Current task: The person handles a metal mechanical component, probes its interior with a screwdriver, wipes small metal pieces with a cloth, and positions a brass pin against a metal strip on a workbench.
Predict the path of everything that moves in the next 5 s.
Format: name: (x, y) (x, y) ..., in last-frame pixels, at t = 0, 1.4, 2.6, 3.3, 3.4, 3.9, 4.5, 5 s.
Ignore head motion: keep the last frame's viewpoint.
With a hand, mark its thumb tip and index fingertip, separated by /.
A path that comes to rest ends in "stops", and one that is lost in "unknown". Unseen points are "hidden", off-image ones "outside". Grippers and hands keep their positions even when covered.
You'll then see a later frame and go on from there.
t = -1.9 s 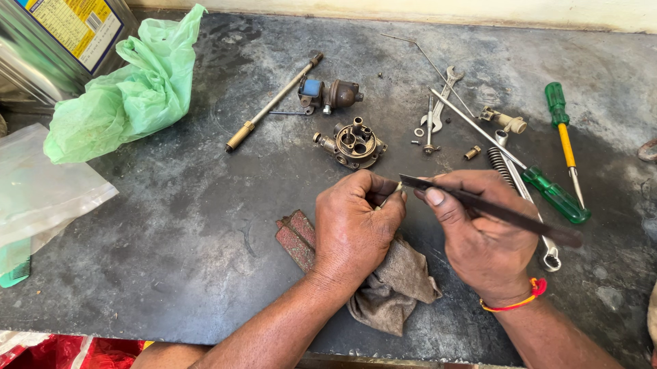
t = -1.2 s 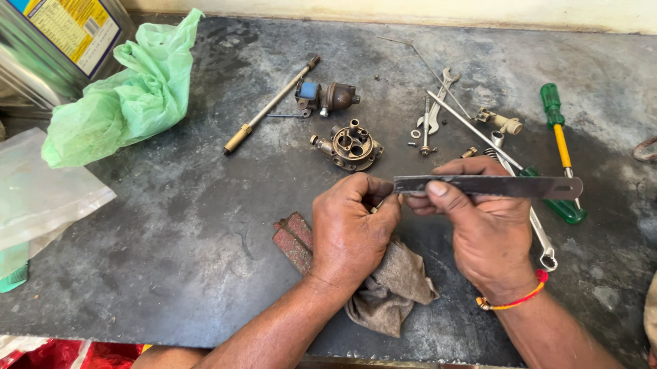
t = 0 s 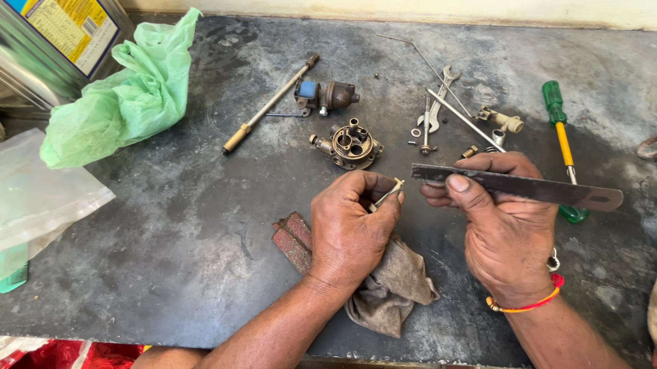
small bent brass pin: (388, 193) (387, 180) (394, 176) (399, 182) stops
left hand: (398, 195)/(387, 190) (381, 190)/(386, 162) (390, 187)/(396, 171) (393, 189)/(399, 176) (393, 189)/(399, 176) (391, 187)/(398, 177) (387, 180)/(393, 181) (389, 179)/(402, 185)
right hand: (452, 179)/(462, 163) (445, 184)/(453, 172) (464, 181)/(477, 169) (454, 182)/(466, 168) (454, 182)/(465, 169) (451, 184)/(462, 171) (446, 188)/(456, 177) (457, 187)/(466, 173)

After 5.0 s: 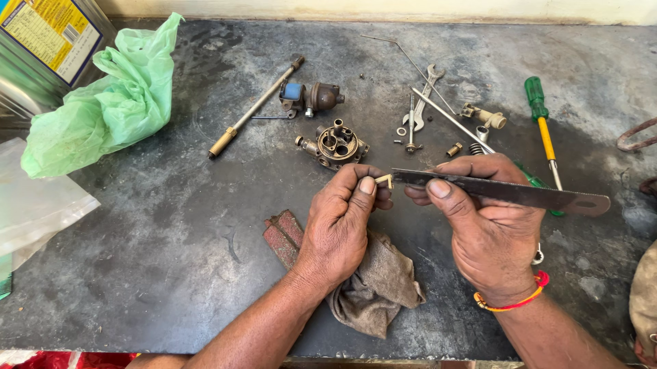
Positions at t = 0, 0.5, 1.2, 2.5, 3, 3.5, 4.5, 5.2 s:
dark metal hacksaw blade: (501, 191) (489, 216) (454, 221) (483, 192) (488, 201) (475, 203) (472, 197) (477, 189)
left hand: (372, 178)/(386, 183) (372, 179)/(389, 187) (370, 181)/(380, 169) (378, 184)/(391, 168) stops
right hand: (438, 184)/(446, 169) (426, 192)/(440, 181) (414, 203)/(416, 190) (425, 183)/(430, 167) (428, 183)/(432, 169) (419, 186)/(422, 172) stops

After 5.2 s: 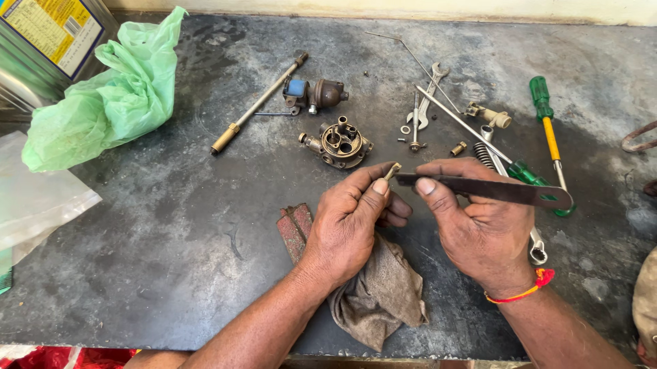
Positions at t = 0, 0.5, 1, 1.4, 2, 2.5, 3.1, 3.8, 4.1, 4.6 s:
dark metal hacksaw blade: (483, 189) (500, 191) (491, 191) (490, 192) (490, 190) (483, 198) (484, 192) (485, 191) (482, 198) (488, 192)
left hand: (383, 181)/(396, 168) (378, 178)/(398, 169) (380, 177)/(401, 170) (378, 177)/(400, 169) (379, 179)/(400, 170) (376, 176)/(397, 164) (377, 177)/(400, 170) (373, 175)/(398, 168) (370, 175)/(396, 166) (377, 182)/(402, 166)
right hand: (423, 185)/(426, 173) (435, 180)/(439, 165) (431, 179)/(433, 163) (430, 180)/(434, 165) stops

